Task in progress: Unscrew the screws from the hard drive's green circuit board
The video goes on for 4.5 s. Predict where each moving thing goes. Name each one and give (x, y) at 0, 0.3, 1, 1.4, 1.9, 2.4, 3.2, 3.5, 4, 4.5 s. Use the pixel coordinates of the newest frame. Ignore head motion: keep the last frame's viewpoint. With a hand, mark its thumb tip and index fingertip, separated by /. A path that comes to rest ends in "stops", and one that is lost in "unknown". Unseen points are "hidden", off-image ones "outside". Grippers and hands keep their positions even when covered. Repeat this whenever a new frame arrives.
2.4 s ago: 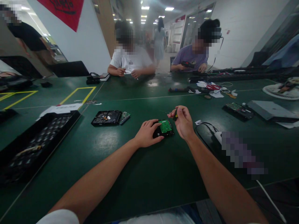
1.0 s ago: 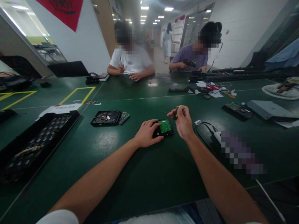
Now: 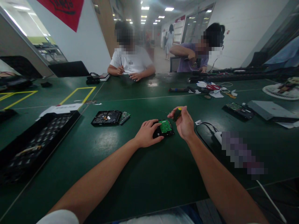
right hand: (187, 105)/(176, 110) (188, 105)/(176, 111) (185, 105)/(175, 109) (182, 106)/(174, 111) stops

